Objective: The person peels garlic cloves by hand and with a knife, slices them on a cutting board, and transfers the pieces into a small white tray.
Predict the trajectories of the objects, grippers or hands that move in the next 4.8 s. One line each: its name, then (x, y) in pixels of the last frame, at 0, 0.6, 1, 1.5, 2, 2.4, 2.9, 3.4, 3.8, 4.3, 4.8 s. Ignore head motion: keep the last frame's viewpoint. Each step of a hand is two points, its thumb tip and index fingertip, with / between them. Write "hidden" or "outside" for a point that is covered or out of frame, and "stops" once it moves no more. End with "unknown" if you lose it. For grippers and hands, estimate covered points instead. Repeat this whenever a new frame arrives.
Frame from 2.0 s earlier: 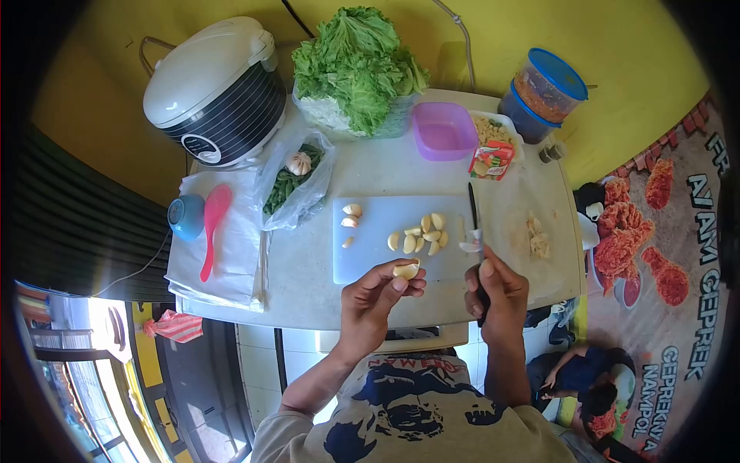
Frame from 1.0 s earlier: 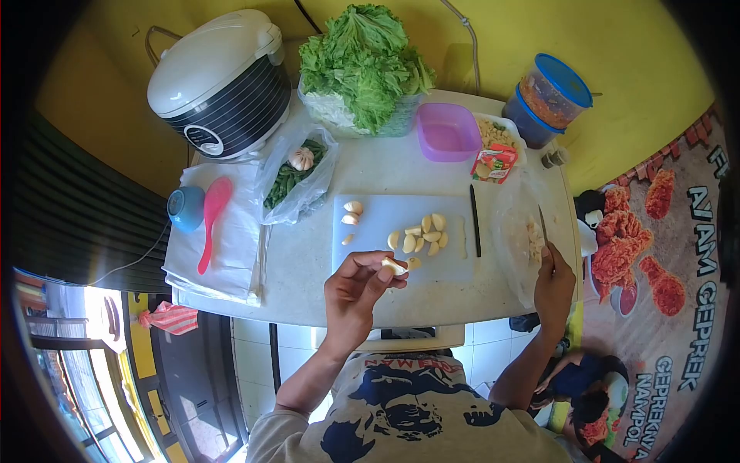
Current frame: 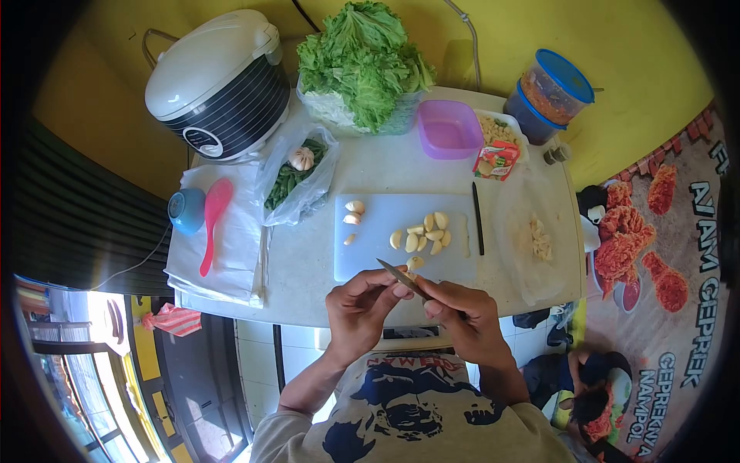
left hand: (399, 291)/(402, 274) (400, 284)/(400, 265) (395, 286)/(393, 273) (390, 282)/(398, 265) (400, 287)/(397, 251) (401, 287)/(395, 266) (398, 290)/(401, 278) (407, 294)/(403, 272) (396, 288)/(388, 261) (397, 286)/(396, 268) (390, 273)/(397, 256)
right hand: (427, 306)/(416, 273) (423, 307)/(411, 272) (418, 308)/(407, 270) (426, 300)/(410, 270) (428, 296)/(409, 270) (422, 304)/(419, 261) (421, 306)/(410, 270) (442, 287)/(412, 267) (426, 303)/(418, 261) (436, 291)/(410, 268) (435, 289)/(416, 267)

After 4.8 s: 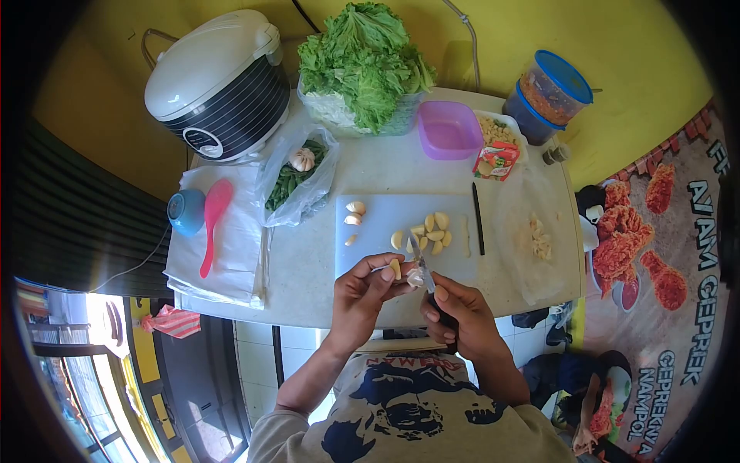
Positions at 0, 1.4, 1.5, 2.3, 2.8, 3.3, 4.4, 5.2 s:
small black-handled knife: (428, 281) (560, 232) (559, 226) (401, 293) (401, 299) (404, 302) (403, 295) (424, 278)
garlic clove: (395, 269) (399, 252) stops
small garlic clove: (350, 240) (362, 245) (372, 252) (410, 281) (413, 287) (417, 290) (414, 285) (405, 278)
left hand: (392, 273)/(399, 256) (362, 251)/(360, 243) (366, 256)/(372, 246) (401, 289)/(409, 267) (397, 293)/(412, 273) (399, 297)/(416, 278) (400, 299)/(410, 276) (405, 291)/(410, 268)
right hand: (438, 289)/(417, 267) (561, 247)/(563, 232) (561, 245)/(564, 226) (417, 311)/(412, 277) (418, 317)/(416, 279) (423, 317)/(419, 283) (424, 310)/(416, 281) (434, 293)/(413, 273)

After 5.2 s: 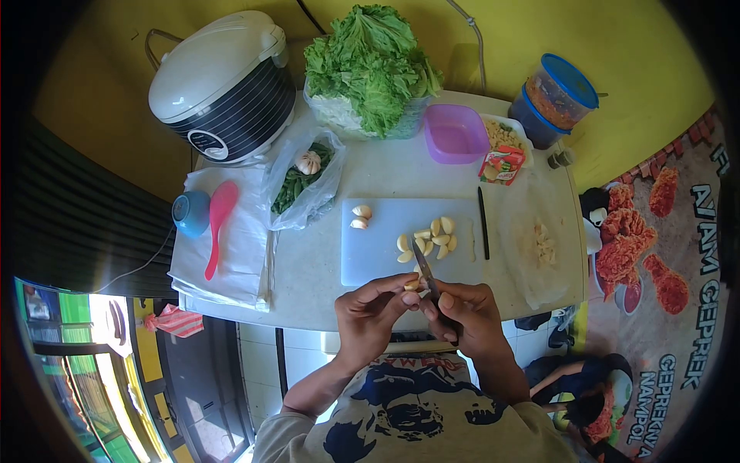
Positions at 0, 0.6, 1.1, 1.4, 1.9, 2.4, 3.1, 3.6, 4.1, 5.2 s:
small black-handled knife: (430, 284) (458, 281) (546, 236) (547, 239) (480, 291) (418, 313) (423, 310) (420, 304) (435, 305) (431, 311)
small garlic clove: (412, 285) (417, 289) (420, 295) (425, 290) (432, 303) (414, 303) (418, 311) (414, 304) (415, 302) (420, 307)
left hand: (411, 296)/(417, 274) (402, 292)/(424, 285) (411, 298)/(425, 282) (423, 296)/(424, 278) (430, 310)/(430, 297) (417, 317)/(416, 303) (416, 320)/(415, 307) (413, 313)/(415, 292) (409, 309)/(415, 288) (422, 318)/(424, 285)
right hand: (440, 299)/(419, 279) (478, 290)/(442, 292) (551, 253)/(551, 239) (552, 253)/(554, 234) (488, 309)/(486, 273) (436, 334)/(425, 308) (440, 334)/(423, 307) (441, 326)/(424, 297) (444, 319)/(424, 292) (449, 329)/(427, 304)

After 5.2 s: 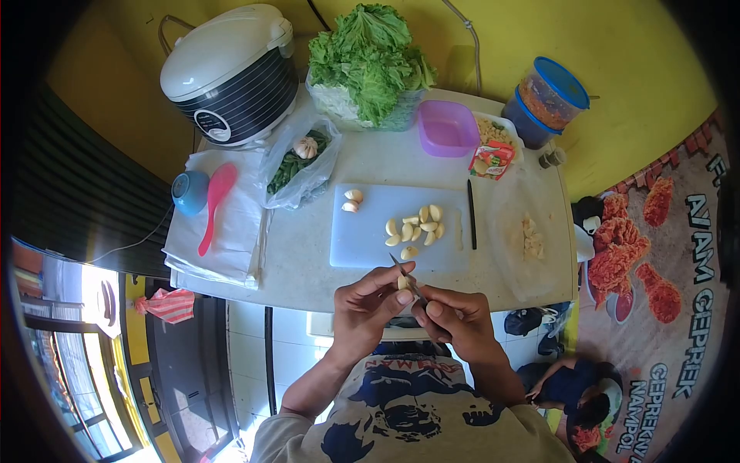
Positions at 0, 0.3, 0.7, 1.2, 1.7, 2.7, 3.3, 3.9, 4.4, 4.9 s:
small black-handled knife: (414, 287) (426, 286) (429, 284) (411, 285) (423, 279) (414, 274) (414, 277) (424, 286) (541, 224) (541, 239)
small garlic clove: (404, 282) (407, 281) (407, 285) (406, 286) (404, 276) (406, 274) (407, 273) (404, 272) (388, 239) (401, 224)
left hand: (404, 294)/(408, 261) (402, 294)/(409, 268) (404, 297)/(404, 277) (405, 296)/(399, 276) (401, 285)/(405, 264) (404, 283)/(403, 266) (404, 284)/(403, 266) (392, 277)/(396, 258) (388, 247)/(387, 235) (362, 215)/(364, 201)
right hand: (431, 305)/(410, 281) (439, 301)/(415, 277) (441, 297)/(419, 270) (421, 308)/(411, 274) (432, 298)/(414, 268) (426, 301)/(412, 269) (423, 302)/(413, 267) (436, 293)/(413, 269) (541, 247)/(540, 223) (546, 250)/(546, 238)

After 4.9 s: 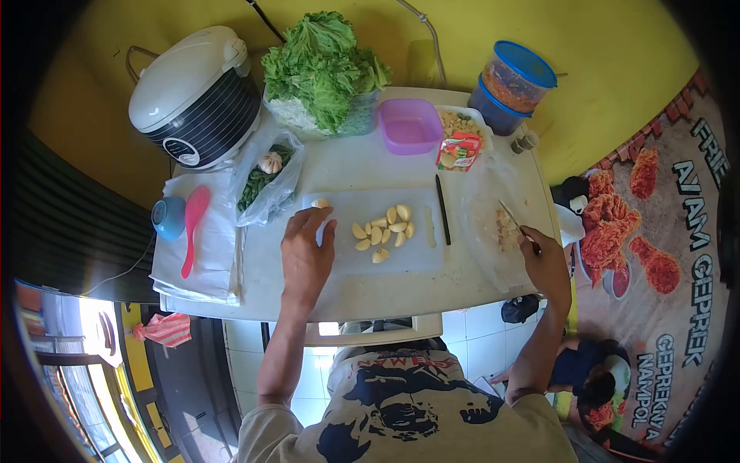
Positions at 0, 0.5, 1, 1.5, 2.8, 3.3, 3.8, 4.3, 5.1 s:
small black-handled knife: (518, 227) (522, 221) (523, 220) (457, 243) (361, 295) (372, 305) (390, 278) (375, 292) (386, 287)
garlic clove: (316, 219) (319, 221) (319, 235) (349, 259) (366, 282) (368, 290) (371, 289) (358, 274) (367, 278)
left hand: (328, 224)/(328, 209) (317, 229)/(316, 215) (322, 238)/(316, 231) (342, 263)/(354, 249) (359, 294)/(378, 277) (359, 278)/(373, 265) (366, 296)/(376, 268) (351, 287)/(358, 259) (364, 288)/(367, 261)
right hand: (524, 238)/(524, 225) (519, 236)/(529, 246) (517, 240)/(526, 241) (458, 266)/(463, 227) (385, 310)/(373, 275) (389, 320)/(370, 294) (397, 300)/(382, 274) (389, 307)/(379, 267) (394, 307)/(379, 277)

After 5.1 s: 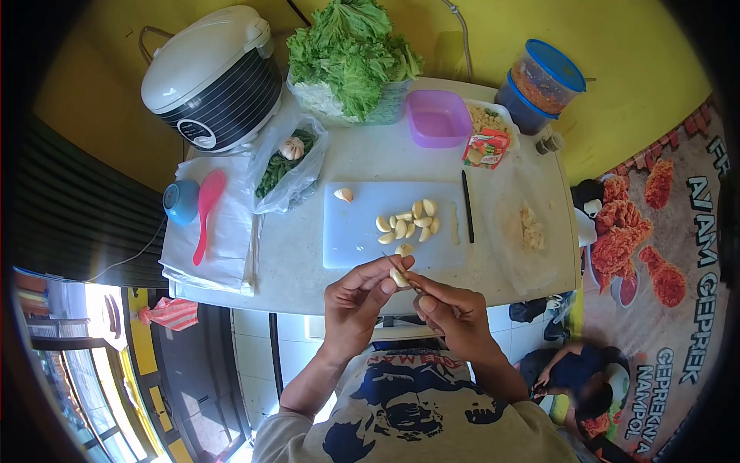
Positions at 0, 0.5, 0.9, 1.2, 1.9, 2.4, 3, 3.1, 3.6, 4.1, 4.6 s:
small black-handled knife: (413, 285) (404, 284) (422, 281) (409, 281) (419, 279) (418, 279) (425, 273) (419, 277) (409, 272) (544, 218) (540, 232)
garlic clove: (399, 278) (398, 283) (402, 278) (403, 279) (402, 274) (402, 275) (390, 266) (391, 265) (393, 266) (400, 228) (391, 226)
left hand: (391, 286)/(396, 258) (397, 291)/(402, 263) (397, 289)/(401, 261) (400, 292)/(403, 264) (398, 280)/(404, 260) (401, 285)/(395, 252) (380, 265)/(388, 256) (379, 266)/(385, 258) (388, 267)/(390, 256) (397, 238)/(396, 226) (345, 204)/(346, 185)
right hand: (420, 306)/(406, 274) (419, 304)/(406, 274) (432, 290)/(409, 267) (418, 300)/(409, 262) (425, 290)/(411, 263) (425, 292)/(411, 265) (428, 286)/(414, 256) (420, 291)/(411, 256) (417, 289)/(404, 259) (549, 240)/(547, 220) (538, 241)/(542, 235)

